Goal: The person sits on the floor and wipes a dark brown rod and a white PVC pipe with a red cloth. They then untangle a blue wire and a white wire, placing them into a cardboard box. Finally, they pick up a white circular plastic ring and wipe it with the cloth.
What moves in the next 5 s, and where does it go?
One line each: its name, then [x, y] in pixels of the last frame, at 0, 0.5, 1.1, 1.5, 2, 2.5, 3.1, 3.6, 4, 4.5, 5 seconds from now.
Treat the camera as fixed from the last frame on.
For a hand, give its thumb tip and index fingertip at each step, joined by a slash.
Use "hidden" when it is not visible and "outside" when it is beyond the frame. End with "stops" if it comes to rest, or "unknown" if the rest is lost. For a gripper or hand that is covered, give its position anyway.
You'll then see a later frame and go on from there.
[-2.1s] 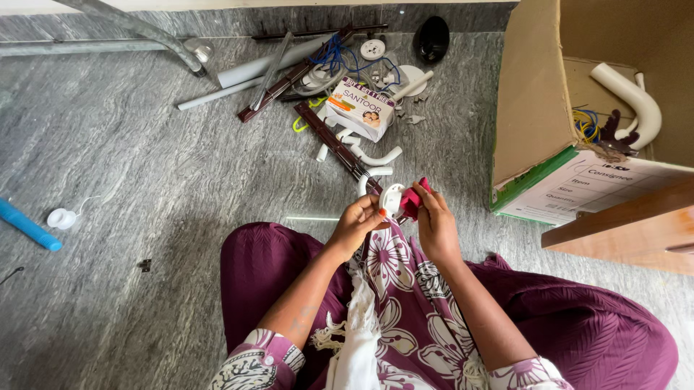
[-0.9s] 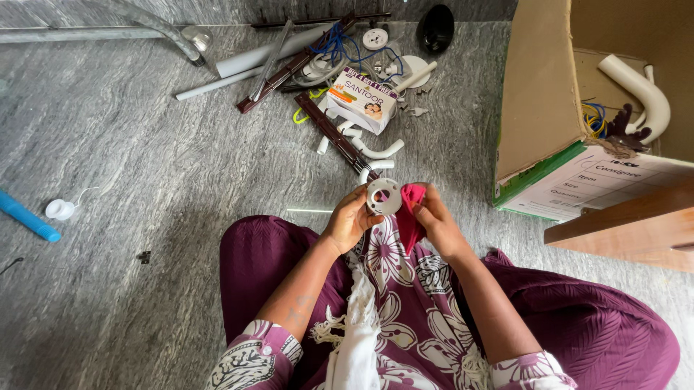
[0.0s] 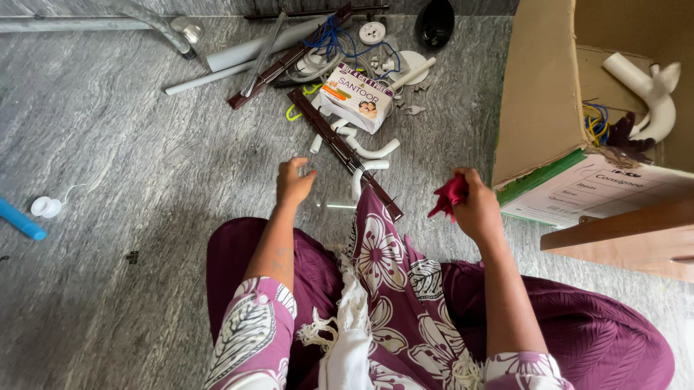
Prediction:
red cloth: [449, 196] [431, 222] [430, 214] [430, 205] [405, 219] stops
white pipe bend with black tie: [363, 170] [359, 167] [359, 176] [385, 206] [359, 202] [355, 211] stops
left hand: [314, 174]/[305, 162] [360, 194]/[344, 173] [351, 180]/[346, 171] [370, 194]/[365, 187] [370, 196]/[367, 189] [370, 197]/[369, 202] [366, 195]/[372, 199] [374, 201]/[367, 205] [373, 200]/[369, 206] [373, 202]/[374, 203] [370, 197]/[372, 199]
right hand: [452, 191]/[456, 168] [440, 225]/[437, 213] [436, 223]/[439, 203] [435, 201]/[431, 187] [393, 213]/[386, 200] [393, 215]/[383, 202] [394, 221]/[383, 200] [396, 222]/[384, 200] [400, 226]/[384, 200] [400, 224]/[387, 198] [402, 220]/[390, 198]

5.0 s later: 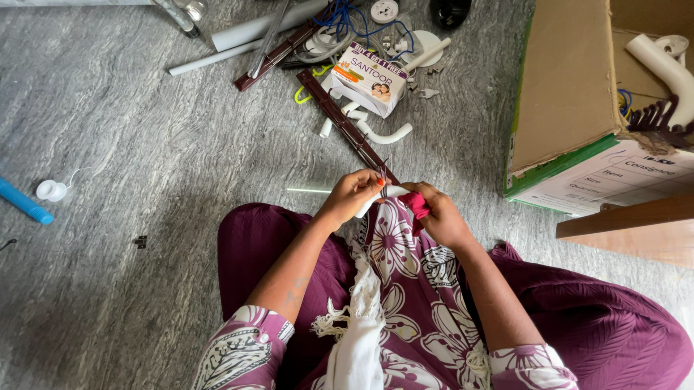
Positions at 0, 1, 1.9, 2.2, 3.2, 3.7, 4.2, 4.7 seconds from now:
red cloth: [415, 208] [388, 204] [430, 188] [440, 182] [384, 192] [405, 196] [416, 194] [409, 207]
white pipe bend with black tie: [385, 192] [408, 178] [391, 168] [391, 163] [382, 159] [387, 167] [395, 170] [403, 178]
left hand: [383, 183]/[385, 186] [391, 204]/[399, 177] [372, 173]/[376, 186] [374, 176]/[375, 176] [379, 190]/[389, 190] [380, 182]/[391, 179] [388, 188]/[396, 189] [393, 195]/[397, 185]
right hand: [416, 208]/[404, 185] [400, 210]/[396, 193] [434, 186]/[426, 176] [448, 180]/[439, 170] [392, 215]/[394, 174] [410, 205]/[411, 185] [429, 194]/[425, 175] [418, 191]/[415, 177]

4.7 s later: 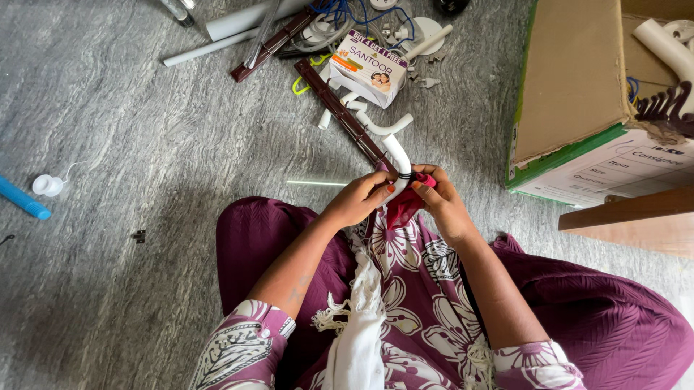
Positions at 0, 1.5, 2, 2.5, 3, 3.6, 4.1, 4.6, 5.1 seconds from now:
red cloth: [410, 200] [460, 185] [413, 192] [401, 197] [411, 191] [424, 190] [381, 212] [387, 244] [420, 226]
white pipe bend with black tie: [403, 171] outside hidden hidden hidden hidden hidden hidden hidden
dark brown hook rail: [350, 122] [350, 122] [349, 129] [349, 131] [356, 138] [369, 142] [325, 142] [332, 122] [400, 87]
left hand: [394, 189]/[398, 179] [370, 167]/[376, 168] [363, 171]/[352, 157] [375, 181]/[363, 164] [374, 181]/[365, 165] [368, 170]/[359, 164] [340, 148]/[349, 141] [348, 148]/[356, 130] [351, 148]/[365, 145]
right hand: [419, 184]/[415, 171] [480, 152]/[476, 140] [404, 196]/[411, 175] [397, 198]/[390, 181] [411, 196]/[413, 186] [425, 171]/[432, 170] [385, 194]/[386, 186] [371, 198]/[368, 197] [415, 173]/[419, 147]

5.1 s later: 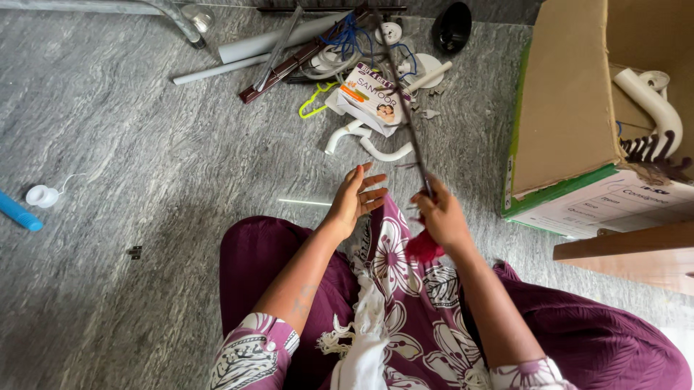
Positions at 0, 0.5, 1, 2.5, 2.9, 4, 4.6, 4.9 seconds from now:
red cloth: [424, 247] [441, 187] [467, 213] [438, 306] [444, 328] [496, 217] [459, 239] [458, 236]
dark brown hook rail: [408, 114] [405, 98] [419, 166] [347, 182] [350, 194] [632, 118] stops
Santoor soap carton: [371, 99] [371, 99] [358, 155] [323, 167] [323, 167] [335, 169] [325, 136] [335, 140]
left hand: [358, 169]/[370, 165] [350, 168]/[359, 169] [352, 169]/[355, 167] [354, 177]/[362, 158] [338, 171]/[364, 158] [370, 195]/[343, 155] [344, 169]/[321, 156] [343, 173]/[311, 150]
right hand: [420, 196]/[424, 170] [430, 147]/[426, 124] [463, 238]/[450, 204] [427, 259]/[413, 245] [411, 293]/[406, 282] [476, 185]/[492, 152] [444, 236]/[455, 220] [445, 237]/[457, 219]

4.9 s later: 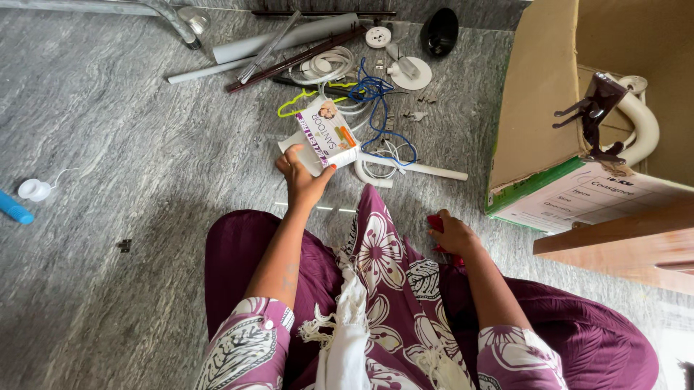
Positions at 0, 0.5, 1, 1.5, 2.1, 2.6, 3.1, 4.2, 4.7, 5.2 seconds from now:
red cloth: [441, 232] [436, 195] [432, 193] [445, 218] [466, 212] [509, 242] [534, 284] [472, 245] [465, 210] [484, 192]
Santoor soap carton: [323, 136] [327, 136] [327, 142] [328, 137] [322, 143] [272, 152] [258, 172] [259, 163] stops
straight white PVC pipe: [410, 166] [410, 163] [411, 165] [395, 176] [404, 182] [445, 227] [465, 238] [383, 219] [422, 214] [440, 211]
left hand: [331, 168]/[300, 145] [340, 178]/[315, 162] [338, 174]/[337, 170] [334, 170]/[333, 167] [340, 170]/[328, 163] [301, 159]/[288, 150] [285, 179]/[272, 162] [346, 178]/[345, 175] [383, 215]/[370, 203] [379, 231]/[373, 238]
right hand: [430, 232]/[441, 216] [438, 204]/[447, 174] [434, 203]/[442, 166] [423, 210]/[430, 199] [469, 214]/[476, 206] [515, 244]/[519, 238] [505, 254]/[515, 249] [452, 244]/[461, 228] [462, 215]/[465, 187] [475, 189]/[488, 182]

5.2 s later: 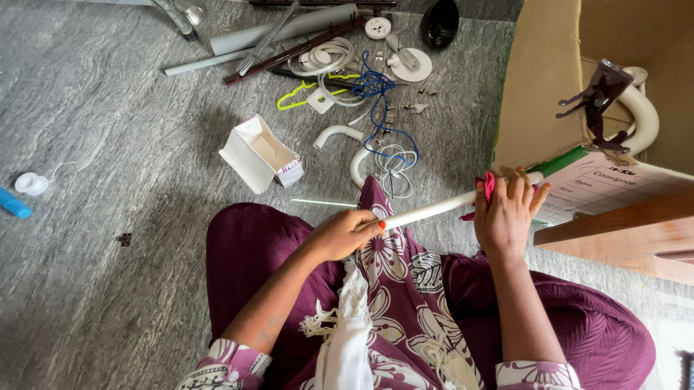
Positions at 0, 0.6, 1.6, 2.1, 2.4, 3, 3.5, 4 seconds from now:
red cloth: [488, 190] [401, 228] [419, 227] [524, 192] [484, 219] [420, 204] [417, 209] [418, 214]
straight white PVC pipe: [447, 205] [459, 211] [435, 208] [452, 227] [459, 163] [679, 37] hidden hidden
left hand: [382, 227]/[376, 234] [391, 236]/[392, 255] [372, 232]/[379, 259] [365, 239]/[363, 269] [345, 218]/[367, 239] [606, 49]/outside [384, 170]/[390, 156] [381, 178]/[386, 176]
right hand: [479, 185]/[493, 179] [397, 229]/[402, 207] [423, 219]/[426, 207] [595, 207]/[589, 202] [513, 190]/[513, 185] [426, 226]/[437, 199] [419, 237]/[424, 212] [428, 230]/[431, 220]

